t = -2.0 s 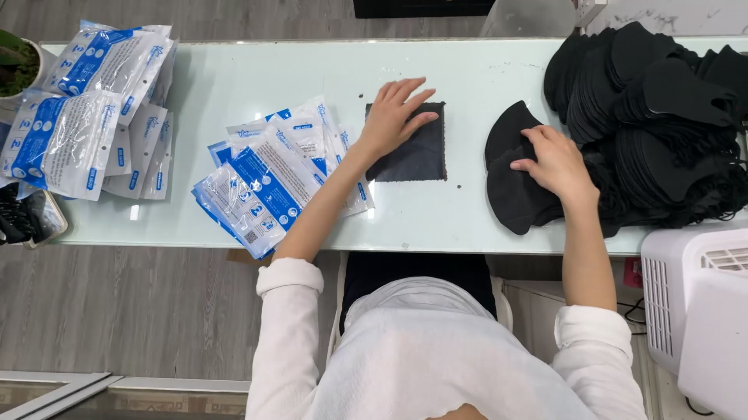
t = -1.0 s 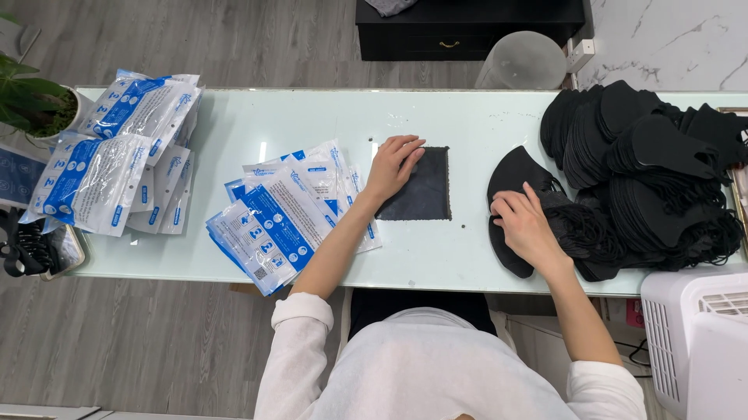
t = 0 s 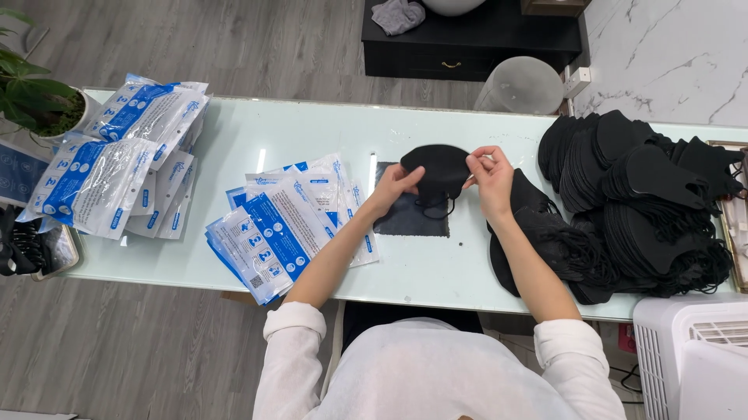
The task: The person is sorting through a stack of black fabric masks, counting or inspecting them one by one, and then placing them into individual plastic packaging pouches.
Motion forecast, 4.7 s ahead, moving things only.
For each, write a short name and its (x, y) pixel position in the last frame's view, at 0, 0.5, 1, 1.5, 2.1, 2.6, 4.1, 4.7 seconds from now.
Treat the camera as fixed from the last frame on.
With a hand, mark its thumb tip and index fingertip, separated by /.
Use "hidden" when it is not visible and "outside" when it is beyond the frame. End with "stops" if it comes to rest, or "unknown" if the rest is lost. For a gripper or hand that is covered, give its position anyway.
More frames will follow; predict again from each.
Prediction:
black fabric mask: (437, 169) (425, 176) (415, 163) (419, 163) (419, 163) (413, 160) (423, 171) (423, 168)
black fabric mask: hidden (510, 260) (510, 260) (510, 260) (511, 266) (489, 208) hidden hidden
left hand: (425, 168)/(428, 173) (427, 173)/(432, 179) (431, 168)/(414, 159) (422, 170)/(422, 163) (423, 170)/(423, 166) (420, 170)/(420, 160) (426, 184)/(431, 173) (426, 182)/(430, 169)
right hand: (471, 157)/(474, 156) (475, 198)/(475, 180) (500, 235)/(498, 216) (512, 224)/(511, 223) (502, 247)/(502, 233) (512, 196)/(513, 188) (506, 237)/(506, 206) (508, 241)/(506, 225)

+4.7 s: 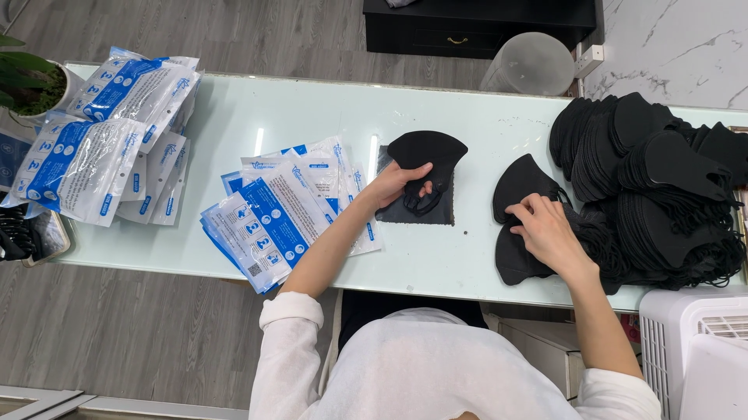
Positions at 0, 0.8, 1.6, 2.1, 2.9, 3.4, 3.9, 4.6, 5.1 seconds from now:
black fabric mask: (428, 153) (424, 150) (418, 141) (421, 153) (427, 153) (427, 152) (428, 151) (425, 144) (411, 145)
black fabric mask: (520, 253) (521, 228) (434, 148) hidden hidden hidden hidden hidden hidden
black fabric mask: hidden hidden (518, 251) (518, 251) (518, 251) (518, 251) (521, 253) (437, 190) (434, 150)
left hand: (431, 168)/(435, 153) (431, 163)/(435, 169) (391, 141)/(445, 156) (435, 174)/(440, 162) (430, 172)/(434, 156) (431, 170)/(434, 154) (431, 170)/(433, 151) (426, 151)/(426, 140) (425, 155)/(444, 155)
right hand: (514, 230)/(513, 214) (543, 207)/(541, 209) (473, 138)/(472, 131) (447, 151)/(444, 133) (523, 224)/(522, 196) (525, 224)/(540, 195) (529, 223)/(538, 209) (469, 181)/(472, 168) (465, 146)/(473, 142)

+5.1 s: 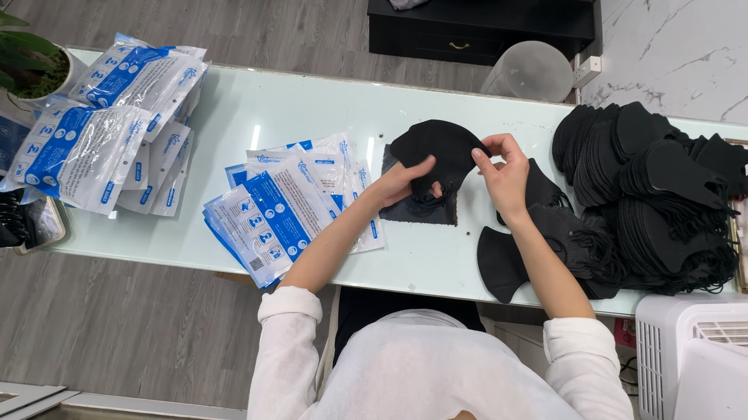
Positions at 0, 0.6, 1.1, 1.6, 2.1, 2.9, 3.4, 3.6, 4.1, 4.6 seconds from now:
black fabric mask: (418, 146) (430, 155) (432, 154) (430, 150) (430, 150) (428, 145) (423, 128) (427, 141) (428, 147) (430, 147)
black fabric mask: (538, 187) (538, 187) (538, 187) (538, 187) (532, 196) (536, 183) (451, 154) (453, 149) hidden hidden
left hand: (433, 157)/(451, 158) (436, 175)/(440, 157) (434, 171)/(434, 152) (435, 168)/(436, 151) (434, 168)/(435, 150) (434, 161)/(435, 143) (383, 129)/(440, 135) (425, 147)/(445, 148) (437, 172)/(443, 159) (438, 168)/(443, 163)
right hand: (473, 149)/(481, 146) (453, 167)/(463, 133) (515, 204)/(524, 170) (517, 199)/(519, 183) (512, 197)/(531, 151) (530, 161)/(530, 151) (470, 152)/(470, 146) (470, 149)/(472, 146) (461, 158)/(469, 131) (498, 179)/(501, 150)

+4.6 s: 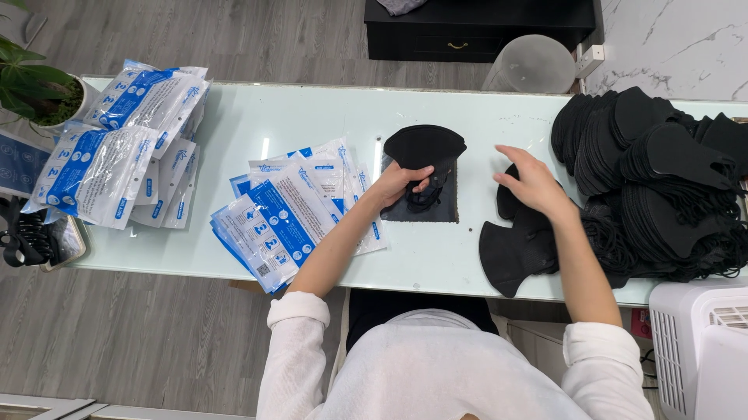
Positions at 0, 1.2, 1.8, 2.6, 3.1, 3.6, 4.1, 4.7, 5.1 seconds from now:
black fabric mask: (514, 192) (495, 178) (442, 152) hidden hidden hidden hidden hidden hidden
black fabric mask: hidden hidden (529, 189) (529, 189) (529, 189) (529, 189) (522, 190) (524, 172) (456, 179)
left hand: (435, 168)/(439, 162) (430, 163)/(433, 146) (379, 133)/(447, 152) (437, 175)/(443, 165) (435, 174)/(440, 157) (437, 171)/(442, 160) (437, 171)/(442, 160) (436, 168)/(439, 155) (424, 141)/(429, 139)
right hand: (496, 174)/(498, 146) (513, 159)/(513, 159) (480, 136)/(480, 133) (468, 166)/(476, 133) (510, 203)/(512, 169) (512, 193)/(521, 154) (523, 184)/(529, 155) (524, 158)/(523, 157) (471, 163)/(475, 156)

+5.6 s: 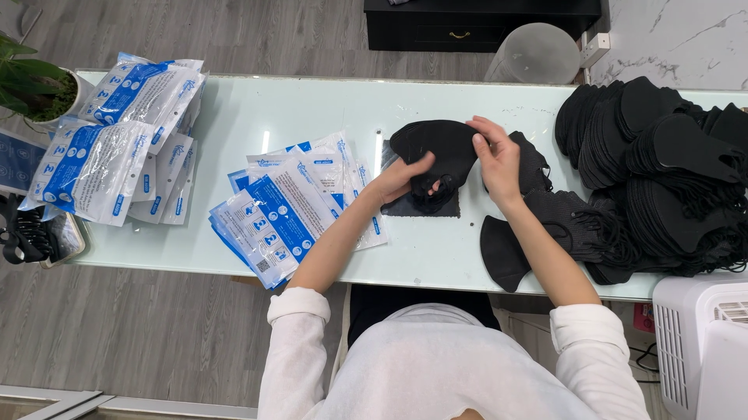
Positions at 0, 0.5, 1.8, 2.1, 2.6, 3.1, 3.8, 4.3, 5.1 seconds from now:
black fabric mask: (425, 145) (432, 148) (433, 146) (431, 144) (429, 143) (430, 151) (437, 155) stops
black fabric mask: (504, 251) (504, 251) (494, 254) (467, 218) (445, 158) (438, 155) hidden hidden hidden
left hand: (436, 156)/(448, 156) (440, 173)/(443, 166) (439, 171)/(445, 157) (435, 163)/(439, 147) (394, 133)/(439, 138) (444, 177)/(452, 166) (441, 180)/(446, 172) stops
right hand: (477, 133)/(469, 121) (465, 168)/(471, 135) (494, 225)/(505, 224) (483, 191)/(495, 190) (472, 131)/(485, 137) (459, 133)/(467, 134) (496, 176)/(500, 155) (520, 193)/(535, 157) (536, 205)/(546, 180)

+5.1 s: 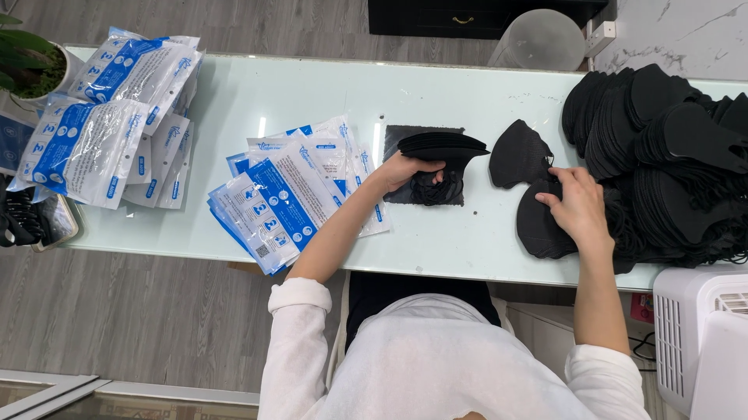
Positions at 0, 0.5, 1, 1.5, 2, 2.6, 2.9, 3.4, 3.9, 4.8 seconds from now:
black fabric mask: (443, 147) (443, 147) (443, 147) (442, 147) (443, 149) (442, 135) (435, 128) (432, 128) (437, 131) (439, 151)
black fabric mask: (542, 224) (542, 224) (542, 224) (542, 224) (538, 224) (546, 221) (483, 157) (447, 133) hidden hidden
left hand: (449, 167)/(449, 163) (444, 166)/(446, 168) (444, 164)/(442, 170) (444, 165)/(446, 167) (446, 164)/(446, 167) (446, 163)/(441, 170) (443, 159)/(441, 156) (416, 126)/(445, 131) (453, 164)/(453, 149) (446, 161)/(442, 167)
right hand: (540, 196)/(551, 170) (540, 195)/(559, 179) (541, 195)/(563, 181) (540, 206)/(548, 177) (544, 209)/(537, 183) (549, 190)/(548, 185) (523, 149)/(531, 140) (483, 128)/(489, 124) (471, 140)/(474, 117) (519, 155)/(531, 127)

